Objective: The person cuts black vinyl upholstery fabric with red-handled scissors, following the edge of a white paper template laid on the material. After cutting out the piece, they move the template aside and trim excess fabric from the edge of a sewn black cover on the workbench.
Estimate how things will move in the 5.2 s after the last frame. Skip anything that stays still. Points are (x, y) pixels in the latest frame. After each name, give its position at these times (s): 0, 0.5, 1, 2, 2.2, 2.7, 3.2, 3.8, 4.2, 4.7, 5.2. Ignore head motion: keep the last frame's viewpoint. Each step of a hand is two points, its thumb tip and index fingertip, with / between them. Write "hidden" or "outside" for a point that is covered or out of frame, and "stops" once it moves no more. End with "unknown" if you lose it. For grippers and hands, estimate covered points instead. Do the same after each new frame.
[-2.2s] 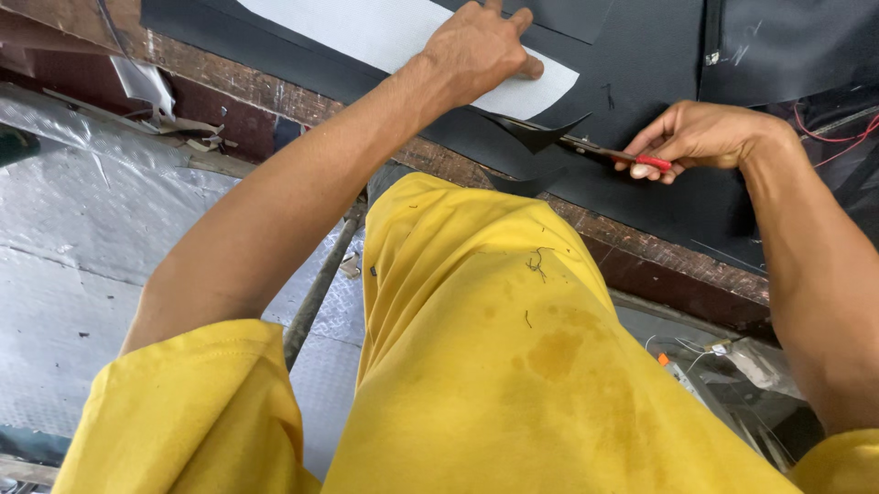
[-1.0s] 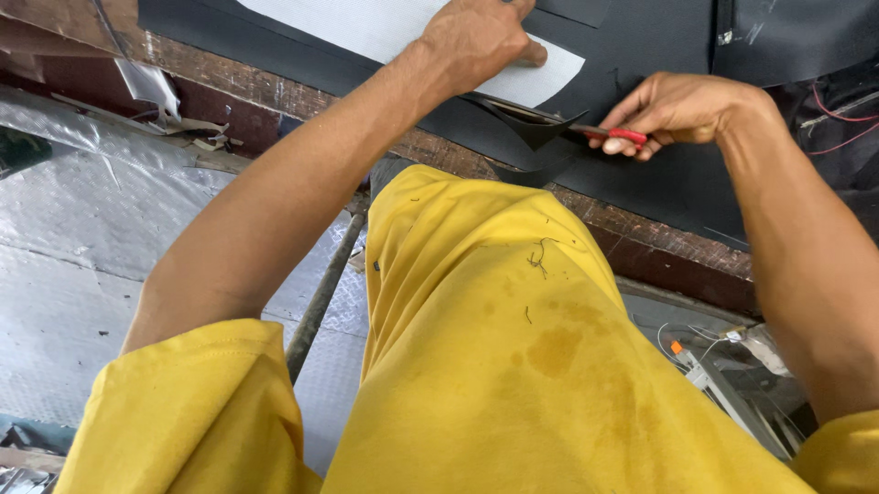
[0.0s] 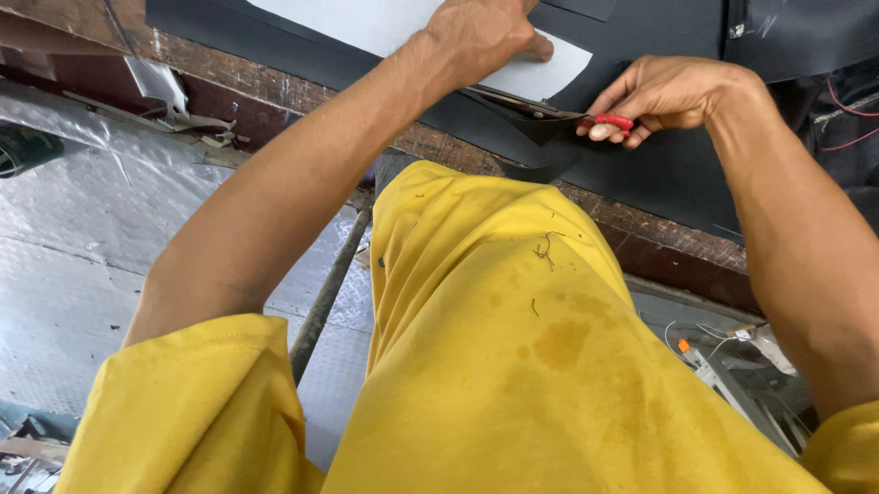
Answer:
red-handled scissors: (560, 114) (557, 127) (552, 142) (551, 153) (542, 152) (527, 149) (521, 138) (527, 134) (524, 132) (527, 129) (517, 130)
left hand: (513, 41)/(544, 44) (511, 48)/(544, 59) (510, 63)/(538, 68) (509, 75)/(532, 73) (503, 74)/(531, 75) (504, 76)/(530, 76) (503, 61)/(536, 73) (513, 63)/(542, 71) (512, 63)/(542, 70) (492, 81)/(532, 63) (402, 53)/(398, 34)
right hand: (598, 127)/(584, 126) (598, 137)/(584, 139) (590, 155)/(579, 162) (587, 169)/(577, 173) (576, 166)/(568, 174) (557, 164)/(548, 167) (557, 152)/(547, 152) (563, 151)/(553, 148) (562, 148)/(551, 146) stops

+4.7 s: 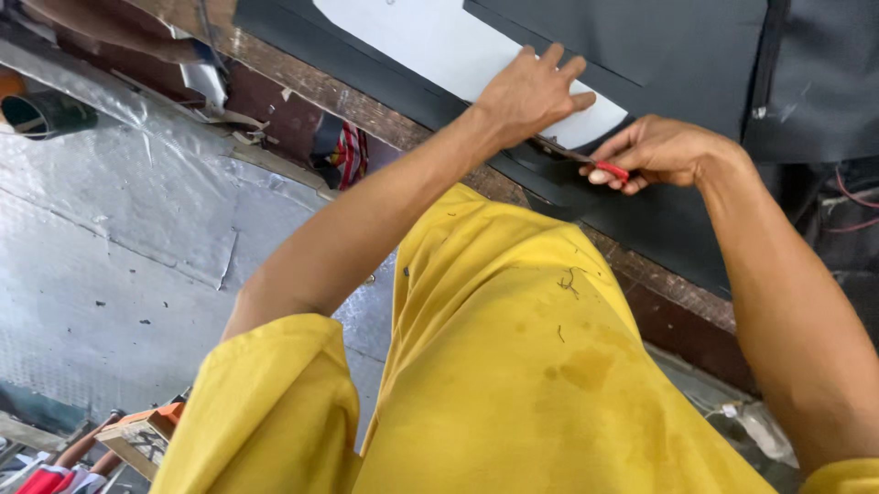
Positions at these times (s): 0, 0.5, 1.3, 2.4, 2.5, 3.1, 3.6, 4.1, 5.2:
red-handled scissors: (569, 155) (558, 154) (543, 155) (537, 162) (535, 162) (532, 163) (518, 158) (511, 159) (501, 158)
left hand: (544, 103)/(585, 91) (461, 64)/(461, 46) (458, 66)/(461, 51) (458, 75)/(460, 59) (456, 76)/(461, 58) (454, 81)/(459, 63) (459, 83)/(465, 66) stops
right hand: (599, 170)/(588, 170) (596, 174)/(586, 175) (580, 174)/(571, 174) (573, 180)/(562, 181) (570, 182)/(560, 182) (566, 184)/(558, 187) (550, 179)/(544, 180) (547, 183)/(540, 182) (534, 179)/(528, 179)

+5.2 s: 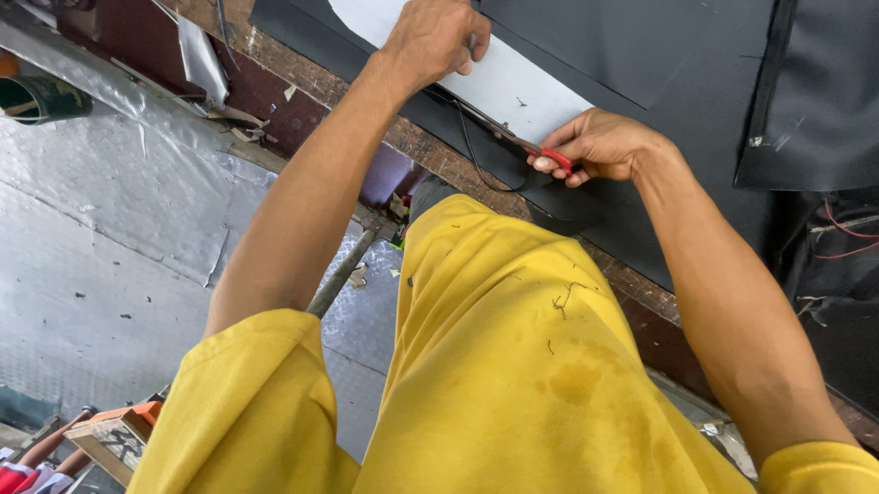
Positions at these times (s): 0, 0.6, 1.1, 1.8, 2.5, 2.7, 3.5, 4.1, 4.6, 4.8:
red-handled scissors: (511, 137) (511, 129) (516, 137) (513, 137) (490, 120) (486, 117) (465, 103) (446, 95) stops
left hand: (474, 65)/(481, 49) (450, 42)/(465, 46) (438, 39)/(467, 60) (448, 45)/(469, 65) (446, 40)/(473, 63) (445, 37)/(473, 63) (438, 31)/(464, 58) (431, 34)/(453, 54) (406, 21)/(431, 33) (370, 3)/(396, 21)
right hand: (541, 158)/(535, 159) (541, 150)/(531, 150) (550, 163)/(540, 161) (546, 162)/(537, 158) (524, 145)/(517, 144) (520, 142)/(512, 142) (500, 127)/(493, 127) (480, 121)/(473, 122) stops

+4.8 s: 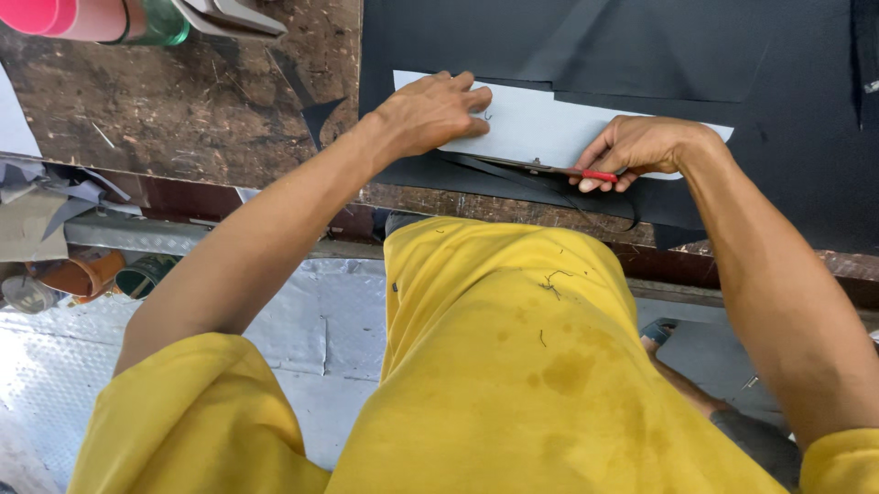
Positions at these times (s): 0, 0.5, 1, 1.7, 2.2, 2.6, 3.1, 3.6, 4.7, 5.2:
red-handled scissors: (541, 167) (529, 167) (526, 174) (501, 187) (502, 189) (491, 193) (471, 197) (451, 201) (423, 200) (415, 193)
left hand: (456, 121)/(483, 125) (459, 125)/(479, 130) (462, 118)/(479, 126) (447, 120)/(475, 132) (464, 121)/(480, 133) (470, 120)/(483, 134) (474, 121)/(486, 132) (463, 112)/(482, 127) (448, 96)/(485, 130) (434, 100)/(483, 130)
right hand: (589, 181)/(576, 178) (575, 180)/(564, 179) (570, 190)/(559, 188) (537, 204)/(528, 204) (537, 210)/(527, 211) (521, 217)/(513, 216) (496, 228)/(489, 224) (472, 237)/(465, 230) (431, 239)/(427, 229) (419, 235)/(417, 224)

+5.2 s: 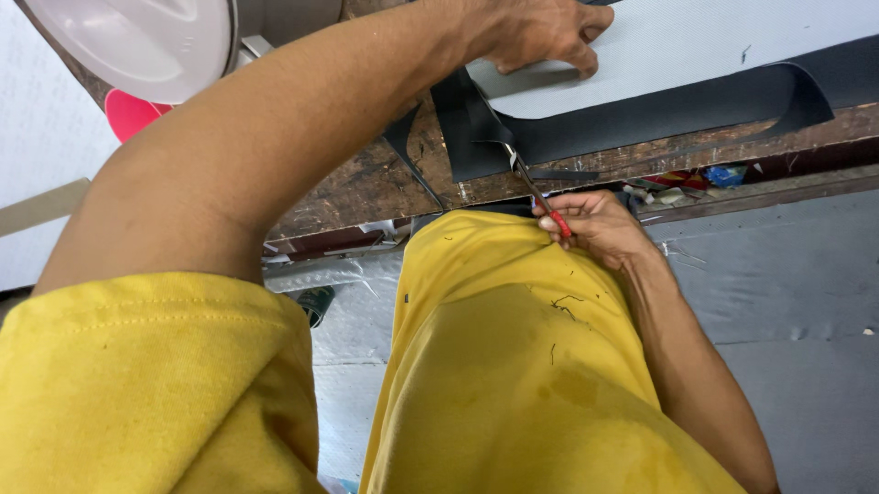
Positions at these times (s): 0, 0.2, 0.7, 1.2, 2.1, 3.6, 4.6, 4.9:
red-handled scissors: (526, 177) (521, 170) (513, 164) (510, 160) (701, 231) outside outside outside
left hand: (519, 64)/(590, 74) (527, 62)/(596, 73) (524, 57)/(595, 71) (531, 58)/(595, 74) (554, 96)/(570, 86) (617, 86)/(569, 58) (612, 93)/(565, 68) (608, 95)/(559, 72)
right hand: (544, 223)/(537, 210) (538, 216)/(532, 204) (529, 213)/(522, 203) (524, 210)/(517, 201) (744, 285)/(730, 255) outside outside outside

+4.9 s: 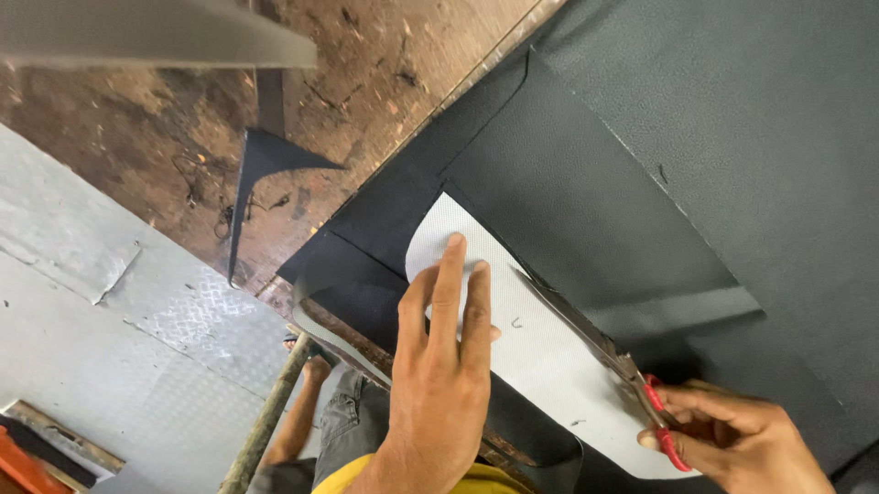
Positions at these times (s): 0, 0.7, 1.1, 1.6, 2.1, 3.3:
red-handled scissors: (626, 368) (611, 356) (600, 353) (573, 343) (563, 340) (546, 315)
left hand: (481, 329)/(473, 269) (483, 332)/(470, 268) (474, 329)/(466, 266) (470, 323)/(447, 263) (463, 326)/(441, 268) (470, 322)/(444, 264)
right hand: (666, 444)/(655, 402) (639, 426)/(637, 391) (627, 422)/(622, 386) (597, 410)/(592, 386) (588, 409)/(586, 382) (562, 384)/(569, 358)

